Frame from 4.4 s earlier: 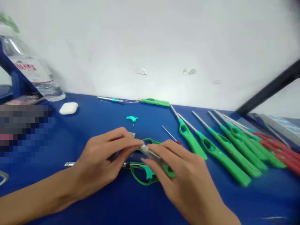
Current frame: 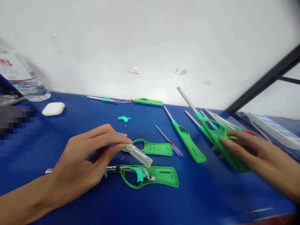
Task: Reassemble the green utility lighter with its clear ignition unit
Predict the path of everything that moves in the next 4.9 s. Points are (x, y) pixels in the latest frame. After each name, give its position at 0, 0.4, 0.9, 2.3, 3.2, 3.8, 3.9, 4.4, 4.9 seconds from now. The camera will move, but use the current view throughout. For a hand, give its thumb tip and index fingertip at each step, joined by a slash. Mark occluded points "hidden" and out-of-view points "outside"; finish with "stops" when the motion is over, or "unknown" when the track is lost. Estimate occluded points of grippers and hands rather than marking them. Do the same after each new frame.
clear ignition unit: (139, 155) (120, 134) (124, 135) (137, 148) stops
assembled green utility lighter: (212, 130) (187, 157) (155, 201) (134, 197) stops
screwdriver with purple and red handle: (171, 142) (171, 142) (171, 142) (175, 136) (192, 136) (160, 156) (159, 154) (165, 149) (166, 149)
tiny metal screw: (122, 158) (122, 158) (122, 158) hidden hidden hidden hidden (128, 143) (129, 143)
left hand: (120, 141)/(132, 145) (97, 129)/(102, 127) (101, 129)/(107, 130) (123, 156)/(121, 160) (118, 137)/(115, 145) (128, 139)/(123, 147) (128, 140)/(124, 146) (128, 144)/(131, 144) (130, 145)/(132, 144)
right hand: (217, 138)/(217, 144) (213, 164)/(198, 154) (184, 210)/(164, 190) (178, 147)/(171, 146) (185, 137)/(186, 137) (161, 162)/(157, 156) (161, 162)/(157, 155) (170, 153)/(166, 150) (172, 151)/(168, 149)

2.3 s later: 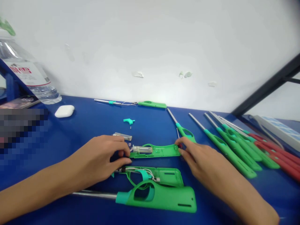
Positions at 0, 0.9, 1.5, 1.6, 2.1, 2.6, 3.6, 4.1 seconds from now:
screwdriver with purple and red handle: (179, 139) (196, 138) (170, 157) (168, 155) (172, 151) (174, 152) (173, 153) (178, 144)
left hand: (128, 157)/(126, 161) (125, 138)/(122, 146) (134, 140)/(130, 148) (134, 141)/(130, 147) (135, 145)/(137, 145) (137, 147)/(138, 146) (138, 147)/(138, 149) (138, 149)/(139, 150)
right hand: (182, 150)/(175, 148) (189, 139)/(190, 139) (167, 163)/(164, 157) (167, 163)/(163, 157) (175, 154)/(172, 151) (178, 153)/(173, 151) (177, 153)/(173, 151) (182, 137)/(179, 140)

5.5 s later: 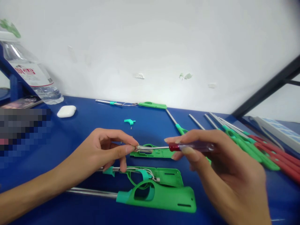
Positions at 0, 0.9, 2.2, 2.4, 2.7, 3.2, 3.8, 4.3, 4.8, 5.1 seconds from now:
screwdriver with purple and red handle: (174, 147) (175, 146) (174, 147) (172, 149) (171, 150) (172, 150) (172, 151) (172, 152) (170, 153) (170, 154)
left hand: (138, 145)/(135, 150) (140, 149)/(135, 150) (138, 149)/(134, 149) (139, 150)/(133, 151) (138, 152)/(133, 152) (138, 157)/(133, 152) (139, 155)/(134, 154) (140, 157)/(134, 154) (140, 155)/(135, 155) (141, 155)/(137, 156)
right hand: (176, 146)/(176, 146) (178, 145)/(178, 146) (174, 149)/(176, 147) (173, 151)/(175, 149) (172, 152)/(174, 149) (172, 152)/(174, 150) (172, 153)/(175, 150) (171, 156)/(174, 152) (161, 156)/(163, 144) (157, 156)/(159, 142)

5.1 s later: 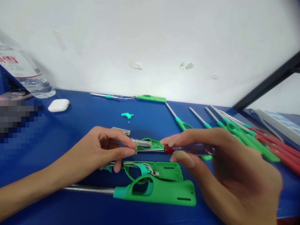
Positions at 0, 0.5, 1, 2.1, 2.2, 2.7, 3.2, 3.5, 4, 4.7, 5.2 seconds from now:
right hand: (154, 152)/(157, 136) (165, 153)/(172, 150) (168, 153)/(173, 152) (168, 152)/(175, 148) (168, 153)/(175, 148) (170, 150)/(174, 151) (168, 154)/(175, 151) (171, 148)/(170, 148) (173, 153)/(168, 151) (170, 151)/(166, 151) (170, 152)/(166, 152)

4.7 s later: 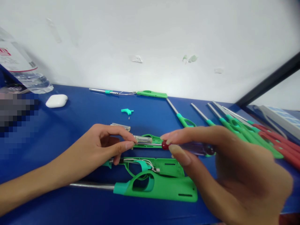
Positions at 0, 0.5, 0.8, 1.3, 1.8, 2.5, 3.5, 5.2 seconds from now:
screwdriver with purple and red handle: (166, 145) (166, 145) (165, 145) (165, 146) (164, 147) (162, 151) (162, 148) (229, 130)
left hand: (137, 144)/(135, 147) (138, 145)/(136, 147) (138, 145)/(135, 147) (138, 144)/(136, 146) (138, 146)/(136, 147) (137, 144)/(134, 148) (132, 144)/(137, 147) (131, 136)/(133, 138)
right hand: (173, 147)/(167, 147) (173, 148)/(167, 148) (170, 147)/(166, 146) (170, 150)/(165, 147) (168, 149)/(164, 146) (159, 153)/(162, 153) (164, 151)/(161, 151) (226, 108)/(220, 89)

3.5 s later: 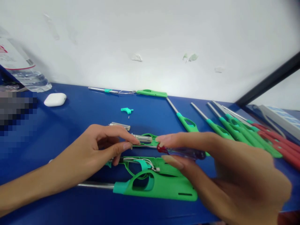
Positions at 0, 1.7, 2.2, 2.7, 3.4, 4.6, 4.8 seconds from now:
assembled green utility lighter: (140, 186) (140, 186) (140, 186) (140, 191) (140, 186) (129, 189) (129, 189)
screwdriver with purple and red handle: (162, 148) (231, 130) (200, 152) (185, 176) (184, 176) (194, 147) (189, 145)
left hand: (131, 143)/(137, 147) (131, 135)/(133, 138) unknown
right hand: (164, 151)/(162, 151) (228, 107)/(223, 88) (168, 147)/(172, 153) (171, 197)/(163, 176) (169, 193)/(162, 177) (198, 135)/(204, 137) (198, 134)/(211, 130)

